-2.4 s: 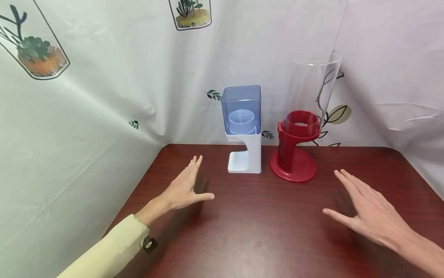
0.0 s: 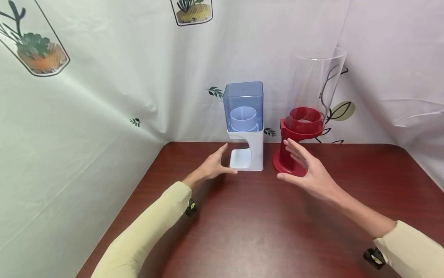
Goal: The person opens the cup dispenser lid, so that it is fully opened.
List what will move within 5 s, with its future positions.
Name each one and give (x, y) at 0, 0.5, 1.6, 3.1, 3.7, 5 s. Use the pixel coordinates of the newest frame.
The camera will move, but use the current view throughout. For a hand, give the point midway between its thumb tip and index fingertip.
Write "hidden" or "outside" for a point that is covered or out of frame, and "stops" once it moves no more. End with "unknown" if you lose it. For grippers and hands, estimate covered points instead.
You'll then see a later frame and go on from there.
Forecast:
white cup dispenser base: (255, 146) (255, 146) (254, 146) (256, 151) (257, 158) (263, 182)
translucent blue dispenser lid: (244, 106) (244, 106) (244, 105) (245, 109) (247, 115) (254, 134)
left hand: (229, 158) (233, 158) (234, 158) (235, 162) (236, 169) (242, 190)
right hand: (281, 158) (271, 147) (257, 117) (253, 104) (256, 107) (266, 129)

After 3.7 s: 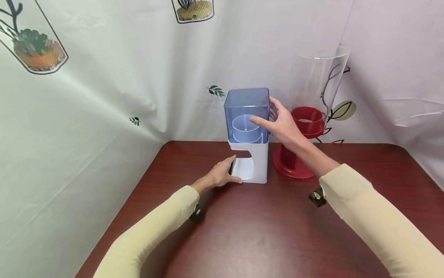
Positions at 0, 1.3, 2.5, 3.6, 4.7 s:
white cup dispenser base: (258, 158) (265, 182) (269, 196) stops
translucent blue dispenser lid: (248, 114) (256, 133) (260, 143) stops
left hand: (236, 168) (243, 189) (240, 175) (247, 168) (247, 168)
right hand: (258, 106) (268, 129) (274, 137) (271, 133) (274, 132)

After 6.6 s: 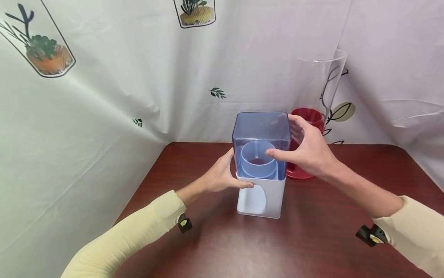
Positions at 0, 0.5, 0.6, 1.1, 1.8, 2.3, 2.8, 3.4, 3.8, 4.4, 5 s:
white cup dispenser base: (268, 193) (269, 193) (269, 193) (268, 193) (269, 193) (269, 193) (269, 193) (269, 193) (268, 192) (263, 190) (251, 185)
translucent blue dispenser lid: (262, 143) (262, 142) (262, 142) (261, 143) (261, 141) (260, 141) (262, 141) (265, 137) (271, 132) (275, 128) (277, 130)
left hand: (250, 167) (250, 167) (250, 167) (250, 167) (250, 167) (251, 168) (250, 167) (248, 167) (249, 168) (243, 166) (231, 164)
right hand: (273, 135) (276, 131) (276, 131) (273, 134) (275, 130) (272, 133) (273, 129) (275, 126) (282, 122) (287, 117) (289, 119)

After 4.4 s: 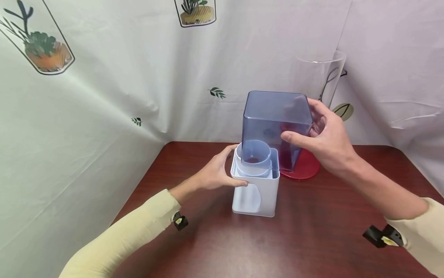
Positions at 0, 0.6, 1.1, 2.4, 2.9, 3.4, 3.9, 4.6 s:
white cup dispenser base: (262, 189) (251, 184) (239, 179) (215, 159) (214, 156) (213, 153) (212, 152) (212, 148)
translucent blue dispenser lid: (275, 127) (278, 129) (277, 130) (255, 147) (251, 152) stops
left hand: (242, 166) (231, 163) (218, 160) (191, 144) (191, 142) (191, 140) (190, 138) (191, 134)
right hand: (287, 117) (289, 119) (287, 120) (265, 138) (259, 142) (256, 146) stops

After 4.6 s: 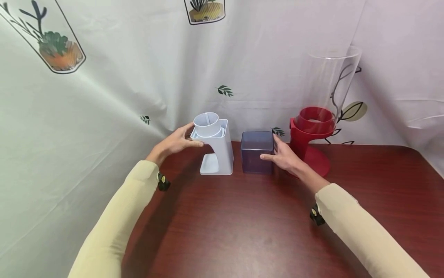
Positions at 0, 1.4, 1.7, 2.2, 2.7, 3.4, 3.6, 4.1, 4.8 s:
left hand: (198, 132) (188, 129) (178, 119) (169, 91) (194, 67) (261, 69) (276, 74) (298, 83) (313, 84)
right hand: (263, 144) (267, 144) (275, 146) (299, 152) (337, 139) (341, 128) (338, 127) (328, 123) (317, 125)

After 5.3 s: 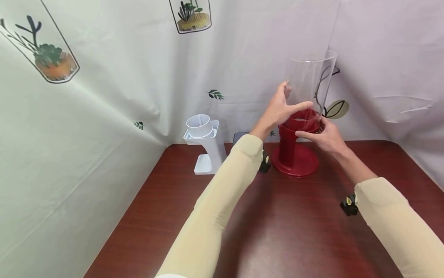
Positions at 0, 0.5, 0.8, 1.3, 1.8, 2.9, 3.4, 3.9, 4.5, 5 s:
red cup dispenser with clear tube: (302, 120) (302, 120) (302, 122) (303, 126) (304, 132) (301, 155) (300, 164) stops
left hand: (298, 89) (299, 90) (299, 91) (301, 95) (301, 102) (297, 125) (295, 134) (292, 131) (284, 87) (303, 91)
right hand: (303, 123) (303, 124) (304, 126) (305, 130) (307, 139) (305, 163) (303, 169) (301, 173) (298, 169) (296, 172)

